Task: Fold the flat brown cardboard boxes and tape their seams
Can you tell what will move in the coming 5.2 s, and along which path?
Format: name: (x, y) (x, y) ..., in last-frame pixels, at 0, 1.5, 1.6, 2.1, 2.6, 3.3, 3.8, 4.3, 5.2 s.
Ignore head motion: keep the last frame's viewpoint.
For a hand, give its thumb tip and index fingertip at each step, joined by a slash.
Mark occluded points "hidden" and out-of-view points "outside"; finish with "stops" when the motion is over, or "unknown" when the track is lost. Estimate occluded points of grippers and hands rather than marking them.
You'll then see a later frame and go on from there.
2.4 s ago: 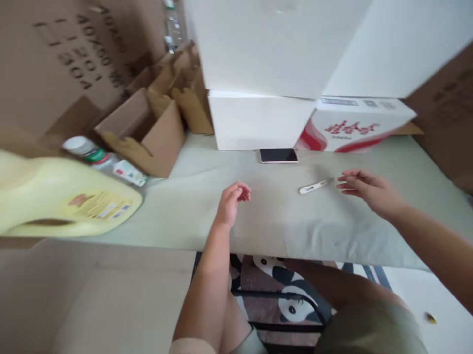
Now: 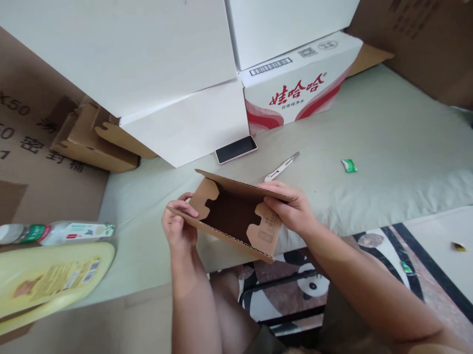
brown cardboard box with taped seam: (233, 214) (202, 189) (222, 187) (249, 192) (229, 211) (239, 200) (242, 200) (241, 200) (250, 202)
white utility knife: (281, 168) (281, 168) (281, 168) (281, 168) (282, 168) (277, 212) (281, 240) (289, 257) (299, 270)
left hand: (180, 214)/(186, 210) (191, 200)/(204, 193) (188, 200)/(208, 195) (224, 204)/(227, 215) (203, 206)/(210, 193) (209, 204)/(216, 189) (210, 206)/(218, 188) stops
right hand: (264, 199)/(253, 193) (261, 198)/(249, 181) (264, 192)/(256, 174) (266, 191)/(256, 172) (265, 186)/(265, 176) (259, 225)/(266, 223) (263, 229)/(265, 239) (272, 244)/(258, 248) (281, 247)/(265, 258)

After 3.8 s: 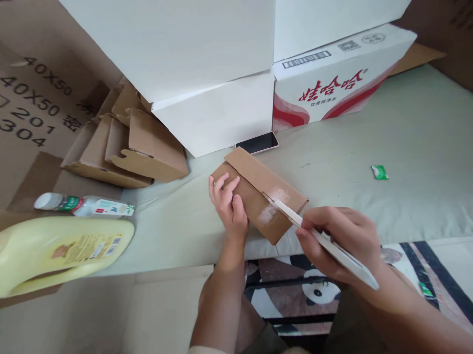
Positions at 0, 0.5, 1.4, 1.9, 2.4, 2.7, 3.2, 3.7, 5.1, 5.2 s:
brown cardboard box with taped seam: (259, 195) (258, 194) (267, 198) (267, 198) (264, 199) (262, 201) (254, 199) (248, 197) (269, 186) (269, 186)
white utility knife: (318, 236) (328, 254) (343, 269) (360, 278) (395, 240) (323, 189) (305, 171) (304, 170) hidden hidden
left hand: (232, 196)/(240, 179) (232, 196)/(240, 179) (234, 197)/(242, 182) (234, 197)/(241, 182) (231, 198)/(238, 182) (231, 197)/(237, 183) (219, 198)/(224, 184) (208, 192)/(212, 182) (234, 191)/(233, 189) (233, 190)/(234, 189)
right hand: (295, 222)/(299, 233) (306, 239)/(291, 241) (316, 243)/(301, 251) (328, 247)/(309, 256) (366, 215)/(342, 222) (313, 179)/(309, 179) (293, 191)/(294, 173) (289, 187)/(276, 185) (300, 188)/(293, 177) (300, 188)/(292, 177)

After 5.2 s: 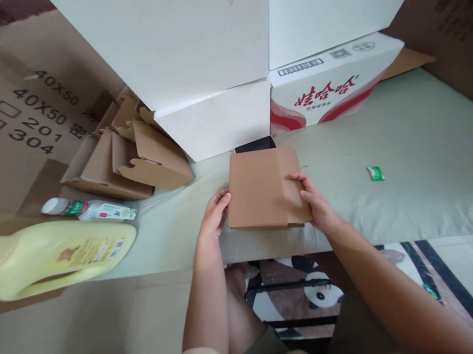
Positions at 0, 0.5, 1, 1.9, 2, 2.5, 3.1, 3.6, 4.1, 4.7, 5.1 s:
left hand: (232, 192)/(233, 192) (231, 195)/(234, 197) (234, 197)/(233, 206) stops

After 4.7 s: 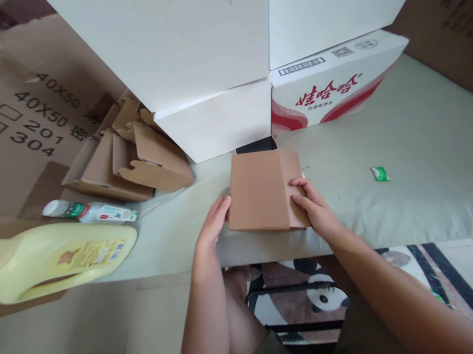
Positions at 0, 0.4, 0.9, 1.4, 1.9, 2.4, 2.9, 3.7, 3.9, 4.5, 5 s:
left hand: (232, 196)/(232, 208) (232, 195)/(230, 208) (231, 196)/(232, 207) (231, 195)/(231, 207) (232, 195)/(232, 207) (231, 195)/(231, 207) (231, 195)/(231, 207) (233, 197)/(232, 203) (234, 199)/(233, 197) (230, 193)/(233, 192) (232, 197)/(233, 190)
right hand: (292, 196)/(291, 187) (292, 196)/(291, 187) (292, 196)/(291, 187) (291, 196)/(291, 187) (291, 196)/(291, 188) (291, 197)/(291, 188) (291, 197)/(291, 188) (291, 197)/(291, 189) (294, 199)/(289, 185) (297, 205)/(294, 182) (313, 214)/(296, 179)

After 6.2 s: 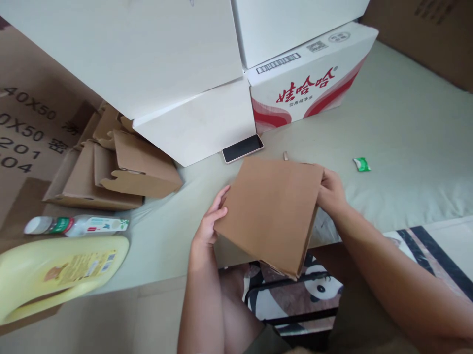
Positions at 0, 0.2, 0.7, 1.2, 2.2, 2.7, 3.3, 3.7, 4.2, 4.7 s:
brown cardboard box with taped seam: (271, 214) (273, 219) (204, 169) (257, 168) (277, 160) (276, 162) (275, 160) (252, 181) (220, 195) (233, 200)
white utility knife: (285, 157) (285, 157) (287, 172) (315, 164) (306, 192) (299, 200) (299, 198) (315, 194) (317, 185) (317, 185)
left hand: (229, 207)/(231, 187) (228, 214)/(235, 199) (198, 200)/(186, 188) (264, 208)/(248, 203) (285, 173)/(271, 157) (284, 169)/(271, 157) (281, 166)/(268, 154) (240, 214)/(224, 202) (200, 214)/(176, 205) (211, 225)/(196, 202)
right hand: (300, 178)/(297, 179) (299, 180)/(298, 179) (287, 182)/(285, 170) (309, 166)/(299, 172) (303, 196)/(300, 206) (299, 202)/(293, 208) (298, 202)/(294, 210) (315, 196)/(310, 197) (285, 188)/(279, 180) (256, 197)/(260, 176)

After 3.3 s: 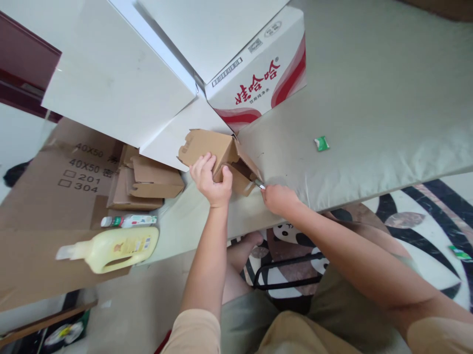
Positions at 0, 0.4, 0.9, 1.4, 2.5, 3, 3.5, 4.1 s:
brown cardboard box with taped seam: (220, 162) (209, 180) (205, 192) (211, 195) (222, 178) (215, 187) (323, 156) hidden
white utility knife: (261, 186) (270, 181) (270, 173) stops
left hand: (224, 167)/(215, 158) (197, 205)/(189, 198) (188, 208)/(175, 203) (195, 215)/(188, 200) (220, 215)/(211, 196) (186, 206)/(192, 204) (202, 207)/(211, 205) (203, 210)/(210, 206)
right hand: (261, 190)/(265, 196) (272, 183)/(274, 184) (250, 179)/(248, 173) (227, 190)/(231, 172) (242, 172)/(239, 165) (243, 169)/(240, 175) (351, 170)/(355, 186) (280, 204)/(277, 183)

